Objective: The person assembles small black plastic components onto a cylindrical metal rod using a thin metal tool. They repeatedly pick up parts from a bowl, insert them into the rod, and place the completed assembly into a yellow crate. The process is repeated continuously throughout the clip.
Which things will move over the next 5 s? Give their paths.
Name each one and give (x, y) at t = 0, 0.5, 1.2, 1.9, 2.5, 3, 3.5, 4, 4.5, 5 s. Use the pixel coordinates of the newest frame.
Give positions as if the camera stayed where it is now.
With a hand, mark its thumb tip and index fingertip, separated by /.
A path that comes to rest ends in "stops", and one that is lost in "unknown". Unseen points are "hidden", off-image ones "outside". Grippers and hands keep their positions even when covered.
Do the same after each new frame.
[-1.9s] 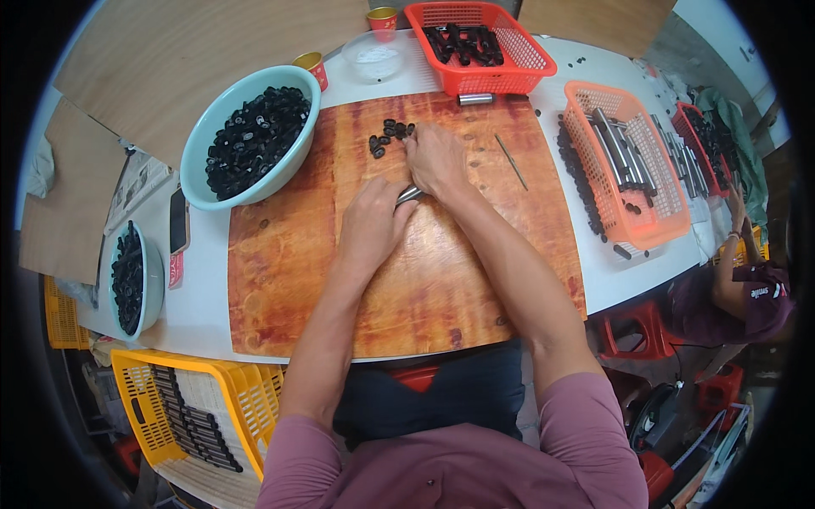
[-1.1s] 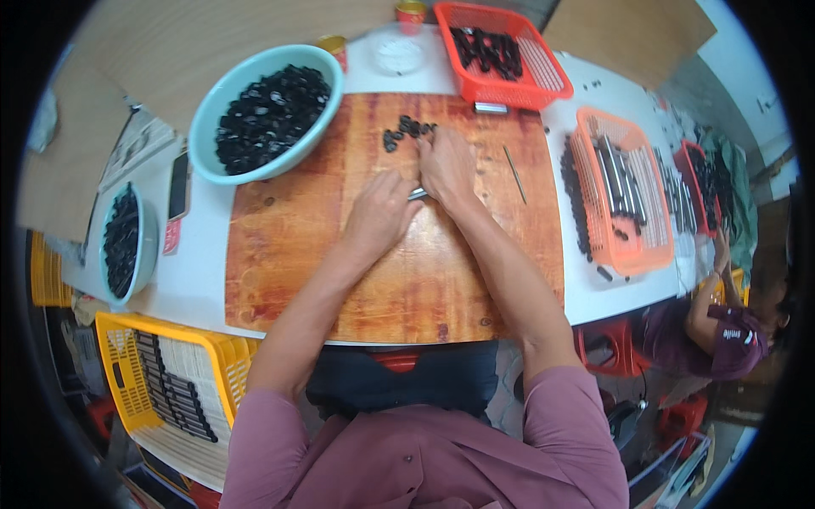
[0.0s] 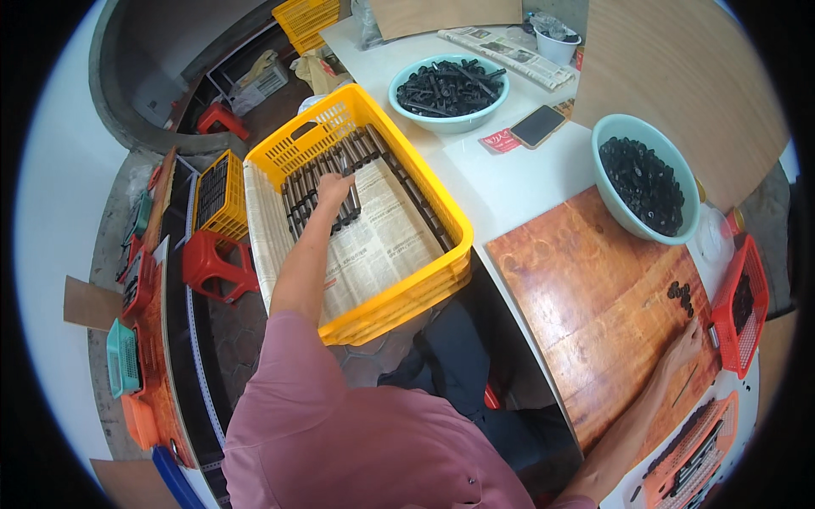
metal rod with black fittings: (344, 176) (357, 195) stops
left hand: (351, 178)/(346, 186) (363, 187)/(352, 190) (372, 215)/(364, 193) (374, 214)/(358, 190) (370, 212)/(348, 193) (456, 189)/(452, 152) (654, 304)/(665, 296) (668, 283)/(660, 291) (672, 285)/(662, 292) (675, 291)/(663, 298)
right hand: (697, 317)/(686, 325) (699, 324)/(688, 340) (698, 322)/(686, 336) (697, 320)/(686, 335) (698, 320)/(687, 333) (697, 317)/(685, 327) (690, 313)/(678, 330) (689, 315)/(686, 318) (739, 398)/(740, 398) (690, 458)/(689, 463)

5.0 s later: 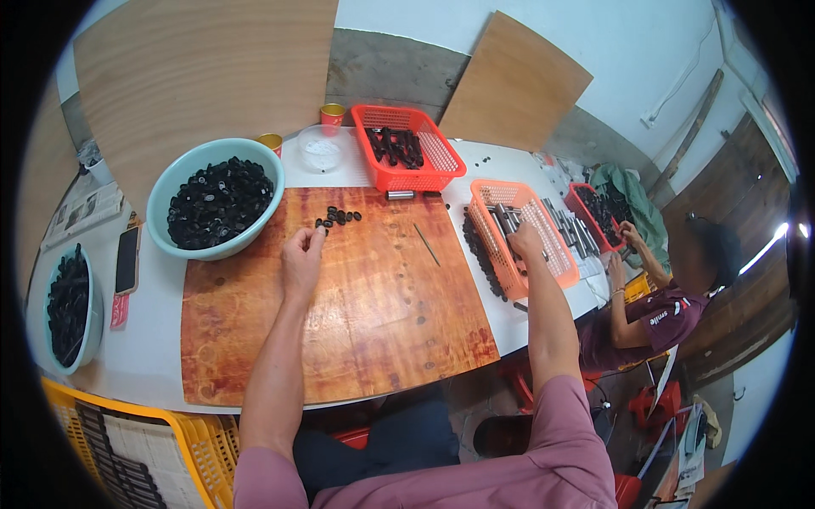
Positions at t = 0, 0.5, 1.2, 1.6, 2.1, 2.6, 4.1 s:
metal rod with black fittings: (516, 234) (391, 221) (329, 246) (318, 240) (323, 240) (331, 247) (348, 260)
small black oval plastic cap: hidden hidden (356, 216) (356, 216) (367, 233) (358, 254) (350, 239)
left hand: (321, 228)/(321, 243) (337, 236)/(341, 222) (324, 236)/(331, 228) (310, 228)/(318, 224) (316, 228)/(326, 223) (325, 234)/(335, 227) (347, 247)/(351, 230)
right hand: (513, 235)/(519, 235) (395, 238)/(394, 235) (341, 255)/(343, 256) (365, 229)/(368, 220) (370, 230)/(370, 224) (366, 250)/(373, 240) (356, 248)/(359, 235)

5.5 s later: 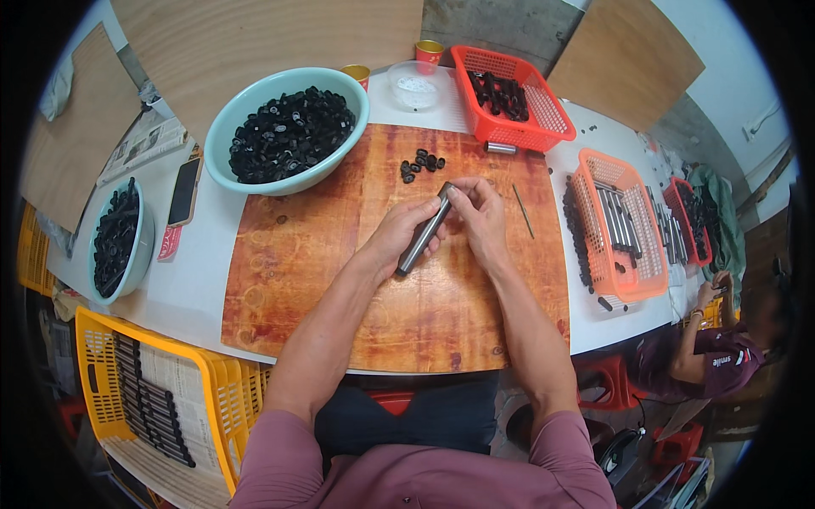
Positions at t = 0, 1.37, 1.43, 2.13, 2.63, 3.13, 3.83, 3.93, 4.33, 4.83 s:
metal rod with black fittings: (425, 230) (418, 212) (420, 213) (423, 215) (417, 218) (414, 222) (424, 210) (424, 207) (418, 214) (114, 275)
left hand: (436, 199)/(445, 216) (432, 220)/(436, 199) (432, 222)/(436, 201) (433, 222)/(435, 207) (435, 224)/(433, 209) (435, 225)/(430, 212) (441, 220)/(433, 196) (442, 217)/(429, 191) (430, 200)/(428, 212) (114, 248)/(124, 244)
right hand: (450, 192)/(451, 185) (455, 205)/(450, 193) (454, 207)/(449, 195) (453, 192)/(455, 194) (444, 172)/(451, 174) (440, 175)/(452, 175) (470, 158)/(466, 171) stops

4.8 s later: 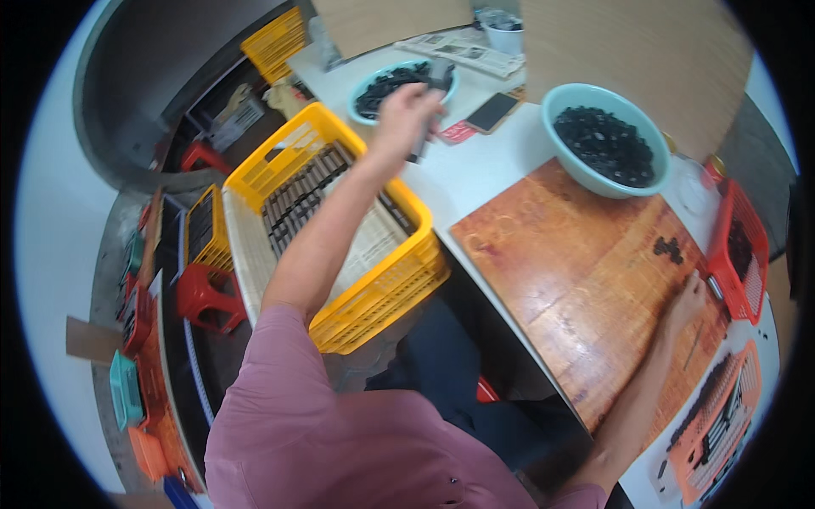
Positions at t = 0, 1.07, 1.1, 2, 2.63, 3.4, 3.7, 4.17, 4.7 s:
metal rod with black fittings: (428, 109) (334, 207) (334, 207) (336, 203) (336, 203) (336, 203) (336, 203) hidden hidden
smartphone in a tan case: (492, 112) (492, 112) (492, 112) (492, 112) (495, 111) (497, 96) (498, 93) hidden hidden
left hand: (440, 95)/(442, 100) (333, 198)/(321, 201) (332, 198)/(320, 200) (340, 158)/(333, 147) (482, 129)/(480, 113) (500, 108)/(480, 94) (504, 107)/(487, 94) (467, 87)/(457, 102) (504, 126)/(509, 105)
right hand: (696, 271)/(685, 282) (695, 273)/(689, 293) (695, 273)/(688, 292) (686, 269)/(678, 287) (683, 270)/(676, 283) (679, 275)/(673, 294) (680, 275)/(671, 290) (673, 268)/(665, 282) (677, 256)/(676, 256)

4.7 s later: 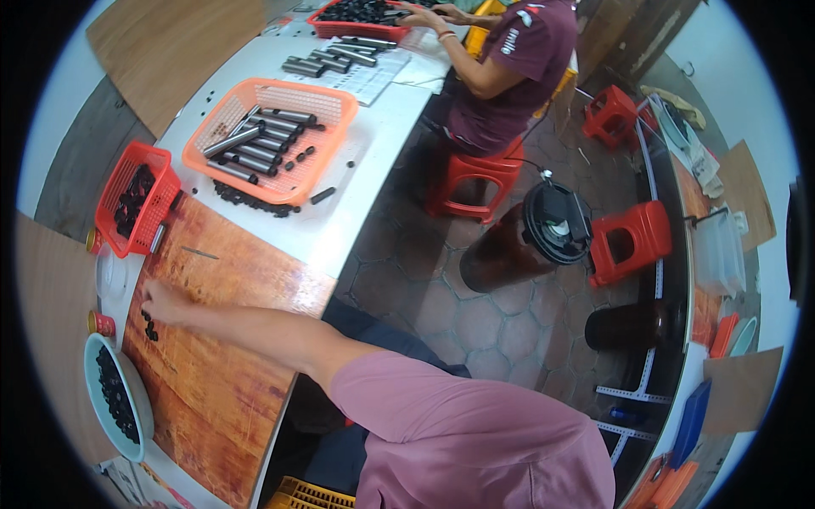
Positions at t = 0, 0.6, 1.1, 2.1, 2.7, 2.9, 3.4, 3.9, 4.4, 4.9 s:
metal rod with black fittings: (232, 141) (232, 141) (232, 141) (232, 141) (232, 141) (232, 141) (232, 141) (242, 142) (188, 185) (169, 340)
smartphone in a tan case: hidden (155, 368) (216, 295) (666, 432) hidden hidden hidden hidden hidden hidden
left hand: (165, 508)/(150, 499) (196, 398)/(174, 373) (198, 357)/(192, 322) (284, 316)/(279, 277) (228, 356)/(214, 340) (200, 370)/(188, 361) (187, 386)/(175, 373) (179, 396)/(173, 388) (175, 393)/(169, 384) (165, 343)/(162, 331)
right hand: (148, 318)/(151, 314) (229, 421)/(209, 399) (274, 323)/(258, 314) (660, 431)/(661, 427) (516, 336)/(518, 327) (464, 302)/(458, 295) (242, 152)/(236, 144) (261, 140)/(264, 137) (220, 172)/(219, 185) (192, 343)/(197, 350)

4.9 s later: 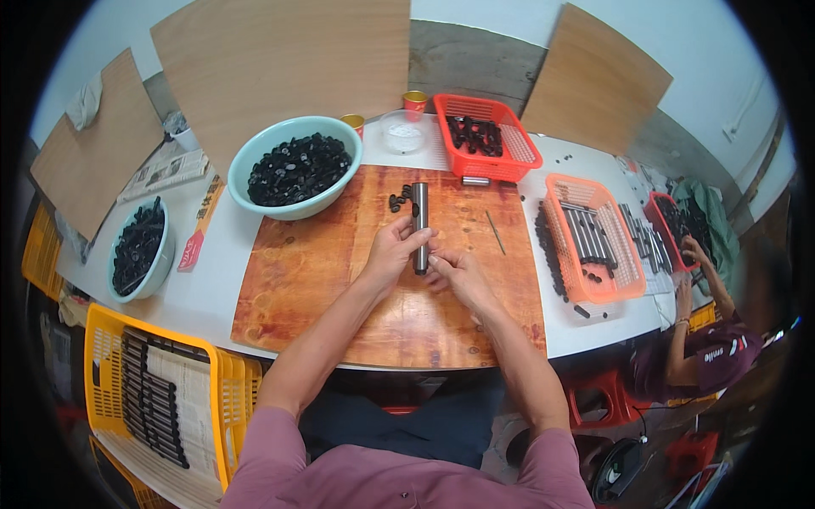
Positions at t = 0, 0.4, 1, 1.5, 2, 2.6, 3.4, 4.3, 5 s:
metal rod with black fittings: (420, 228) (407, 232) (409, 235) (384, 222) (389, 225) (394, 225) (397, 232) (412, 237) (416, 243)
small black oval plastic cap: hidden hidden hidden (423, 197) (427, 204) (429, 227) (437, 228) (439, 227) (419, 223)
left hand: (428, 230)/(429, 220) (415, 227)/(415, 217) (409, 225)/(414, 220) (376, 208)/(386, 209) (380, 207)/(393, 208) (386, 210)/(397, 206) (389, 217)/(401, 213) (407, 224)/(415, 218) (415, 231)/(424, 219)
right hand: (433, 256)/(425, 261) (430, 233)/(431, 230) (430, 236)/(430, 233) (435, 225)/(437, 218) (430, 207)/(431, 203) (433, 221)/(433, 217) (445, 230)/(440, 222) (442, 233)/(446, 224) (426, 232)/(427, 218)

